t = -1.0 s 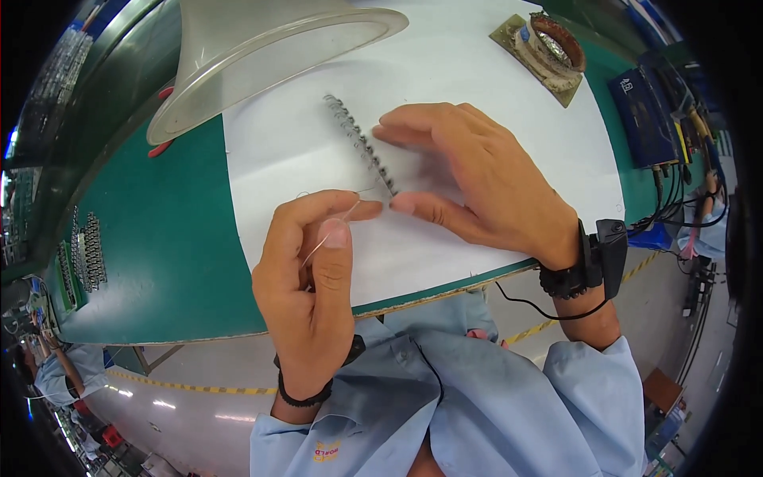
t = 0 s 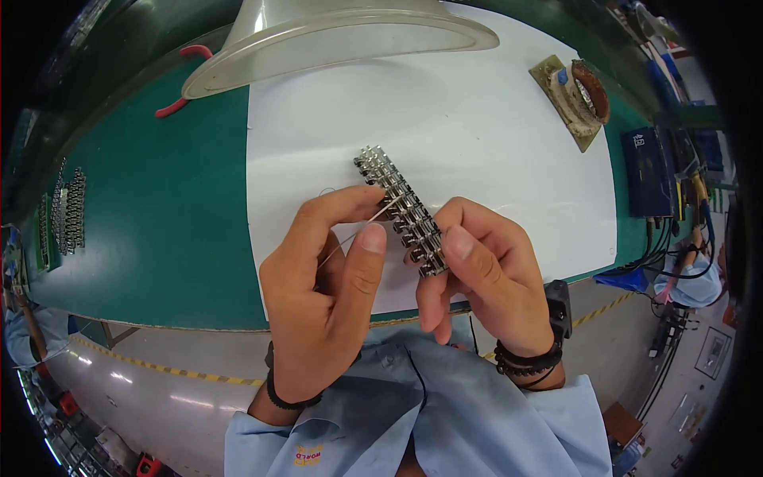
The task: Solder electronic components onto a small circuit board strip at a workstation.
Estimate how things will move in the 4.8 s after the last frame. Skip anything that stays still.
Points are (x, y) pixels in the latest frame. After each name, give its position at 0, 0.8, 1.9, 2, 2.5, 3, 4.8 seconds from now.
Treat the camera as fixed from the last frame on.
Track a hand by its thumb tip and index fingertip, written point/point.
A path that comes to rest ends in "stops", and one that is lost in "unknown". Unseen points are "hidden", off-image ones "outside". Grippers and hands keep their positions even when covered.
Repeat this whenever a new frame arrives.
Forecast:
circuit board strip with metal components: (401, 210) (396, 219) (392, 213) (391, 208) (396, 208) (389, 234) (415, 235)
thin silver solder wire: (361, 227) (355, 228) (359, 227) (360, 229) (360, 232) (345, 277) (372, 208)
left hand: (370, 234)/(369, 206) (372, 233)/(363, 204) (372, 232)/(354, 204) (373, 236)/(355, 206) (374, 240)/(358, 207) (365, 256)/(335, 190) (345, 212)/(339, 217)
right hand: (454, 231)/(434, 261) (457, 222)/(415, 263) (443, 238)/(425, 268) (440, 246)/(429, 273) (436, 259)/(434, 279) (424, 309)/(424, 314) (704, 247)/(698, 238)

